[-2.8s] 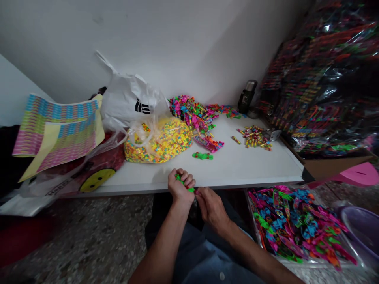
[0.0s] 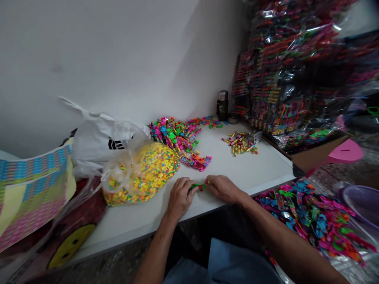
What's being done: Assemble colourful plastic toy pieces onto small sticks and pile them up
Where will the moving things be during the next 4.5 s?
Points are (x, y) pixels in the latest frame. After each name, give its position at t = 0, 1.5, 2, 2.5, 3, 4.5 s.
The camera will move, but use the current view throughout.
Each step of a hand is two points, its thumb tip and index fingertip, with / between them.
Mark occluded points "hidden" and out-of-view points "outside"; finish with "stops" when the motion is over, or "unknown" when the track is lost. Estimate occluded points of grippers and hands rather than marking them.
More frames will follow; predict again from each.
green plastic toy piece: (197, 187) (179, 214) (180, 215) (182, 219) (181, 218) hidden
small striped stick: (207, 182) (195, 222) (196, 225) hidden hidden hidden
left hand: (197, 188)/(197, 183) (164, 196)/(168, 207) (165, 197)/(173, 207) (171, 198)/(179, 211) (171, 197)/(179, 211) (179, 181)/(179, 181)
right hand: (207, 185)/(210, 188) (193, 230)/(195, 235) (195, 232)/(197, 238) (199, 229)/(199, 245) (197, 229)/(199, 245) (188, 167)/(187, 159)

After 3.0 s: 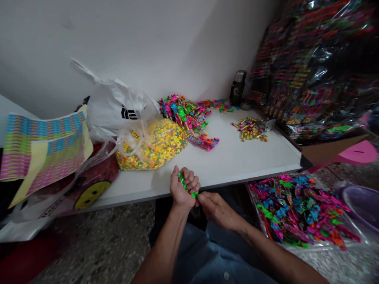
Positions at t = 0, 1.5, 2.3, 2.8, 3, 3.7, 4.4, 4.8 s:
pink plastic toy piece: hidden hidden (190, 157) (175, 169) (176, 170) (175, 170) (176, 176) (178, 178)
small striped stick: hidden hidden hidden hidden hidden (192, 176) (191, 183) (192, 186)
left hand: (179, 167)/(185, 180) (186, 155)/(185, 157) (166, 149)/(186, 144) (165, 152)/(171, 159) (166, 155)/(170, 162) (168, 159)/(167, 164) (168, 162)/(168, 168) (172, 163)/(173, 169)
right hand: (201, 195)/(200, 209) (195, 146)/(194, 138) (202, 152)/(197, 159) (211, 151)/(211, 153) (234, 124)/(236, 124) (196, 181)/(192, 179) (194, 188)/(191, 188) (195, 190)/(192, 190)

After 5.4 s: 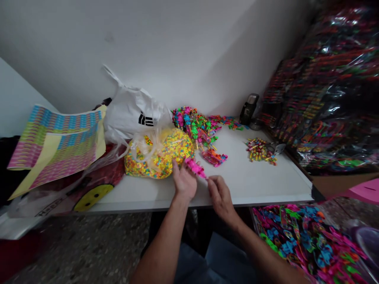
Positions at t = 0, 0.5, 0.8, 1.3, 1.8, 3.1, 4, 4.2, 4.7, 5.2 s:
pink plastic toy piece: hidden hidden (210, 158) (213, 160) (197, 170) (193, 186) hidden hidden hidden hidden
small striped stick: hidden hidden hidden (247, 156) (226, 177) (207, 200) hidden hidden hidden hidden
left hand: (176, 161)/(189, 162) (194, 167)/(193, 166) (205, 158)/(202, 164) (210, 157)/(207, 162) (192, 167)/(193, 162) (186, 170)/(191, 177) unknown
right hand: (211, 182)/(208, 183) (214, 124)/(216, 123) (246, 148)/(252, 148) (251, 157)/(253, 159) (229, 181)/(224, 181) (209, 208)/(204, 200) (210, 142)/(206, 142) (205, 130)/(206, 122) (250, 148)/(248, 148) (244, 163)/(240, 164)

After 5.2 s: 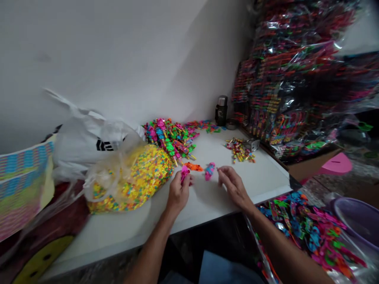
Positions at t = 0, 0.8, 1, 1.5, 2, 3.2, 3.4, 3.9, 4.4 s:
pink plastic toy piece: (185, 174) (168, 222) (169, 224) (166, 220) (169, 222) (158, 123) hidden hidden hidden
orange plastic toy piece: (194, 166) (194, 166) (194, 166) (194, 166) (194, 166) (194, 166) (194, 166) (193, 166) (192, 193)
small striped stick: (219, 170) (182, 231) (181, 234) (182, 231) hidden hidden hidden hidden hidden
left hand: (189, 177)/(191, 175) (159, 204)/(162, 209) (161, 206)/(164, 213) (162, 206)/(166, 216) (168, 208)/(170, 220) (176, 189)/(171, 184) (180, 187)/(178, 183) (197, 170)/(196, 170) (194, 197)/(196, 192)
right hand: (221, 173)/(218, 174) (182, 241)/(178, 236) (182, 242)/(177, 235) (185, 241)/(180, 237) (186, 242)/(182, 240) (174, 140)/(178, 135) (206, 141)/(209, 138) (233, 162)/(235, 164) (210, 190)/(210, 189)

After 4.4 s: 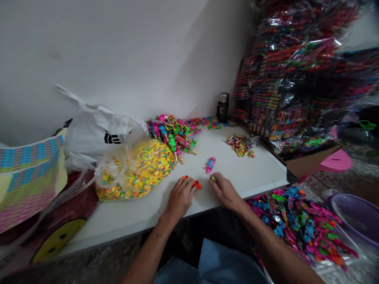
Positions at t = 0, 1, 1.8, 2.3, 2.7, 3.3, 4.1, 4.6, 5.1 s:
orange plastic toy piece: (193, 183) (180, 199) (170, 215) (170, 214) (172, 216) (182, 177) hidden hidden hidden
pink and blue plastic toy piece: (210, 165) (210, 165) (210, 165) (210, 165) (210, 165) (210, 165) (207, 164) (188, 183) (182, 187)
small striped stick: (213, 178) (194, 192) (185, 218) (186, 220) (188, 221) (194, 184) hidden hidden hidden
left hand: (195, 187)/(197, 183) (172, 180)/(177, 179) (155, 189)/(161, 197) (157, 189)/(165, 197) (160, 190)/(167, 198) (158, 178)/(172, 174) (191, 171)/(190, 174) (191, 170)/(193, 171) (180, 172)/(181, 176)
right hand: (210, 180)/(210, 180) (189, 193)/(192, 198) (186, 225)/(183, 228) (187, 227)/(185, 231) (188, 227)/(186, 231) (193, 186)/(192, 188) (207, 170)/(206, 163) (205, 163)/(205, 162) unknown

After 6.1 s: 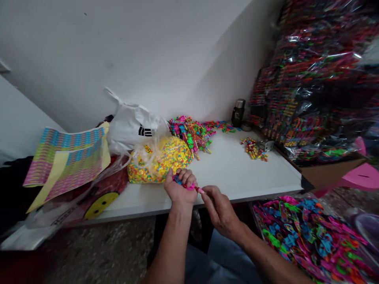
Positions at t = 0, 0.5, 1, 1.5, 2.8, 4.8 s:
pink and blue plastic toy piece: (185, 184) (185, 187) (191, 187) (194, 173) hidden hidden
small striped stick: (201, 191) (199, 194) (203, 194) (203, 181) hidden hidden
left hand: (173, 168)/(177, 175) (174, 170)/(179, 176) (179, 172)/(185, 178) (182, 160)/(191, 164) (207, 162)/(203, 162) (215, 168)/(212, 164)
right hand: (205, 200)/(201, 193) (205, 203)/(201, 197) (208, 201)/(203, 196) (209, 186)/(205, 182) (238, 143)/(240, 144) unknown

